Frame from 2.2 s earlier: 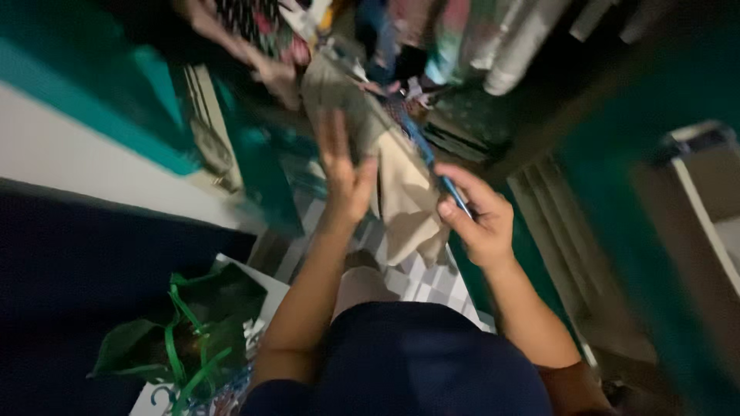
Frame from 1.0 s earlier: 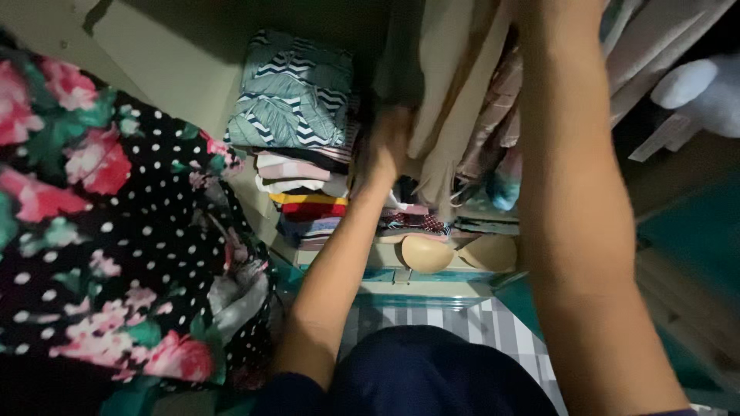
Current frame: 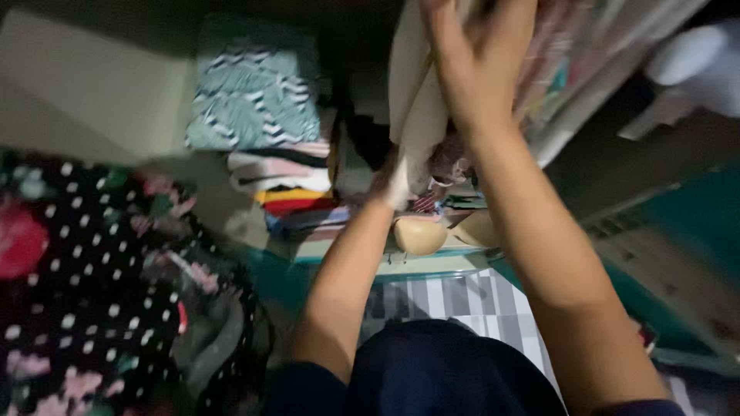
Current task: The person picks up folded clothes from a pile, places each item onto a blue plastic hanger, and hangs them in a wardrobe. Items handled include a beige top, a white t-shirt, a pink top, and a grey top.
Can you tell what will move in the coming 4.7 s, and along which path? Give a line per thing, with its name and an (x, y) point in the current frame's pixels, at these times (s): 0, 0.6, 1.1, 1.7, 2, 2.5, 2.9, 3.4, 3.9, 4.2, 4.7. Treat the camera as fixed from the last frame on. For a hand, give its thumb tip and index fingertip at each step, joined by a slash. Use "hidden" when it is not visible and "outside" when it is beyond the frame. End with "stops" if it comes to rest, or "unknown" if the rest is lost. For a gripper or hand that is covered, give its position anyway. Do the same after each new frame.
left hand: (447, 139)/(445, 131) (408, 296)/(389, 282) outside outside outside outside outside outside outside outside outside
right hand: (429, 41)/(481, 1) (406, 289)/(395, 277) outside outside outside outside outside outside outside outside outside

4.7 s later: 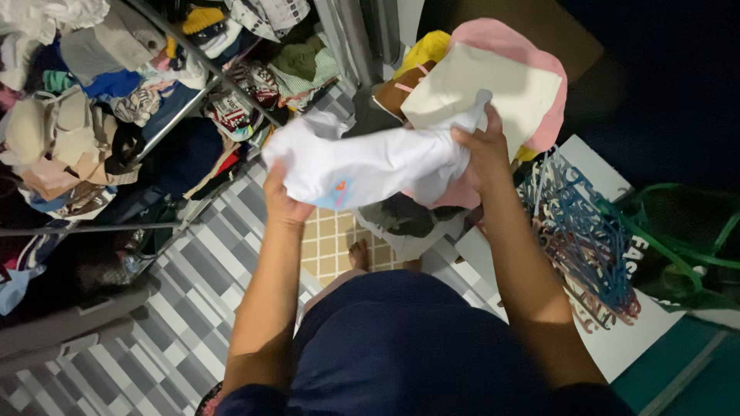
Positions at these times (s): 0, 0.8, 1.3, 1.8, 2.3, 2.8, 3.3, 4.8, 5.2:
white printed t-shirt: (370, 162) (345, 145) (467, 216) (584, 236) (577, 220) (599, 230) (527, 197) (397, 204) (372, 216)
blue plastic hanger: hidden hidden hidden hidden hidden (605, 252) (586, 192) (399, 126) (400, 142)
left hand: (284, 157)/(300, 132) (310, 106)/(334, 92) (447, 192)/(450, 189) (552, 213)/(545, 203) (559, 215)/(549, 202) (576, 216)/(570, 205) (483, 215)/(488, 184) (376, 200)/(376, 154) (366, 215)/(373, 180)
right hand: (455, 134)/(480, 104) (431, 187)/(423, 178) (534, 224)/(534, 222) (598, 268)/(609, 262) (606, 254)/(609, 255) (600, 285)/(601, 287) (574, 210)/(572, 202) (450, 200)/(445, 202) (461, 199)/(470, 191)

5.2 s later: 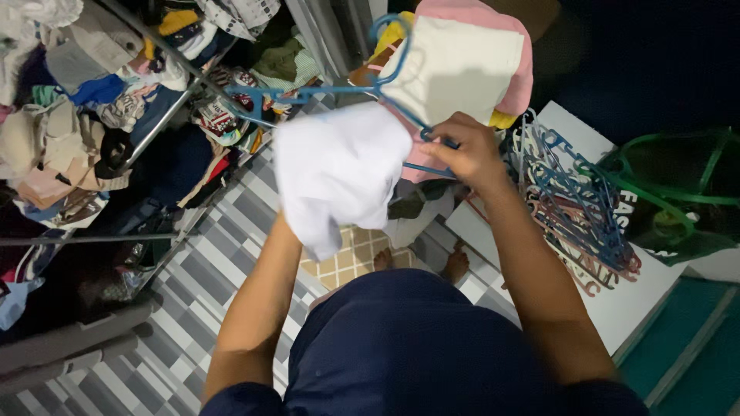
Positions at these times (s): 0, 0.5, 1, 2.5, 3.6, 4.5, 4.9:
white printed t-shirt: (338, 171) (369, 202) (343, 185) (399, 188) (600, 76) (442, 109) (391, 141)
blue plastic hanger: (358, 98) (332, 120) (355, 113) (365, 137) outside (438, 16) (364, 56)
cream folded garment: (453, 69) (453, 69) (453, 69) (453, 69) (452, 67) (229, 82) (208, 102)
left hand: (332, 172)/(339, 141) (356, 179)/(372, 157) (333, 170)/(351, 153) (386, 179)/(381, 154) (433, 97)/(422, 87) (169, 85)/(155, 57) (142, 117)/(105, 94)
right hand: (424, 149)/(432, 141) (407, 156)/(415, 152) (417, 156)/(426, 150) (433, 191)/(441, 185) (659, 102)/(670, 96) (491, 108)/(492, 102) (431, 134)/(428, 129)

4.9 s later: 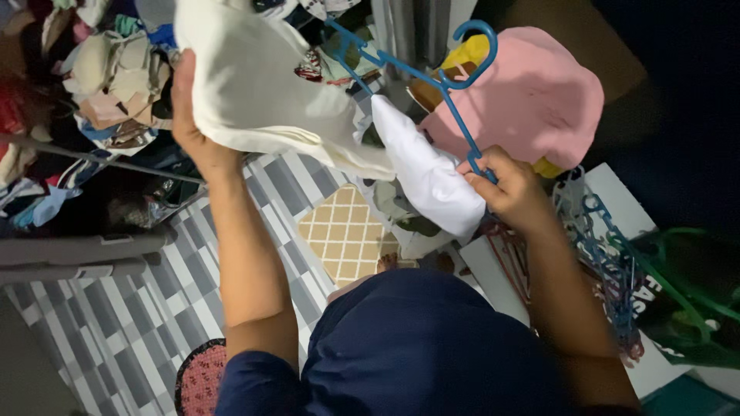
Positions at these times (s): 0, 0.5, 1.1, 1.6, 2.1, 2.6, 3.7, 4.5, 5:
white printed t-shirt: (430, 171) (427, 214) (497, 222) (461, 194) (463, 183) (450, 210) (439, 186) (480, 256) outside
blue plastic hanger: (430, 83) (408, 67) (500, 22) (446, 25) (394, 93) (365, 156) (409, 93) (482, 150) (732, 376)
cream folded garment: (272, 92) (361, 140) (481, 131) (417, 120) (367, 173) (402, 118) (338, 177) (428, 155) outside
left hand: (208, 87)/(183, 58) (400, 165)/(399, 129) (398, 157)/(348, 67) (331, 119)/(335, 121) (336, 123)/(367, 122) (393, 142)/(401, 111) (316, 132)/(303, 110) (483, 203)/(484, 190) (618, 323)/(667, 329)
right hand: (471, 176)/(470, 170) (450, 185)/(450, 183) (531, 123)/(535, 104) (505, 142)/(502, 125) (463, 169)/(464, 156) (448, 179)/(454, 176) (476, 160)/(481, 151) (510, 248)/(522, 237) outside

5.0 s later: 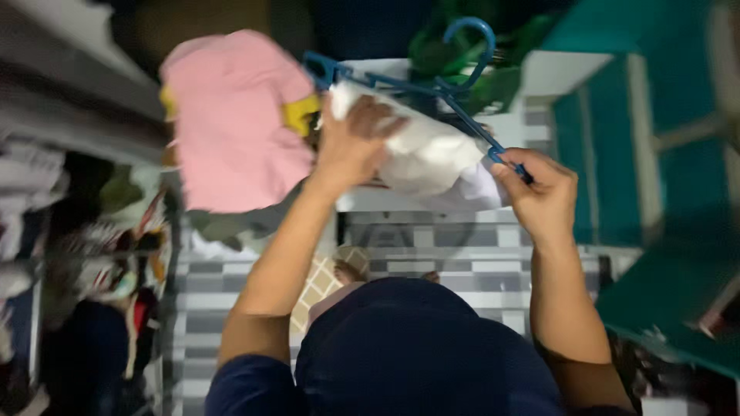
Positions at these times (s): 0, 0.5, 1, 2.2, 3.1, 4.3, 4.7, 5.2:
white printed t-shirt: (476, 187) (626, 238) outside outside outside hidden hidden hidden
blue plastic hanger: (434, 92) (666, 103) outside outside hidden hidden hidden hidden
cream folded garment: (416, 144) (584, 143) outside outside hidden hidden hidden hidden
left hand: (381, 138)/(393, 110) (555, 74)/(551, 53) outside outside outside (674, 102)/(647, 97) (515, 149)/(492, 129) (307, 257)/(289, 245)
right hand: (495, 167)/(502, 159) (670, 238)/(675, 210) outside outside unknown

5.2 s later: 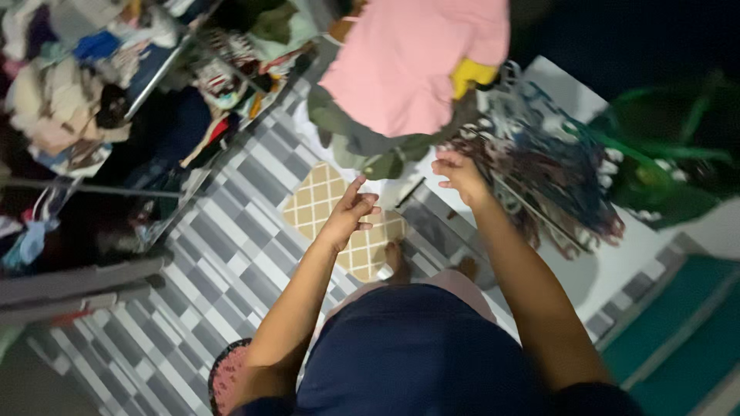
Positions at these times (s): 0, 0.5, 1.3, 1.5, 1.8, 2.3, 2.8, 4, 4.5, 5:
pink top: (416, 64) (426, 38) (384, 15) outside (263, 7) (245, 102) (278, 130) (318, 148) (343, 150) (400, 158)
left hand: (371, 201)/(363, 179) (328, 195)/(322, 181) (365, 128)/(359, 106) (337, 70)/(322, 50) (282, 65)/(288, 44) (215, 130)/(206, 105) (235, 128)/(209, 108) (266, 140)/(288, 122) (342, 178)/(345, 170) (374, 137)/(381, 131)
right hand: (434, 169)/(435, 159) (380, 111)/(364, 94) outside outside outside (276, 40)/(272, 19) (340, 102)/(333, 97) (378, 116)/(378, 103) (348, 141)/(347, 125) (524, 164)/(528, 164)

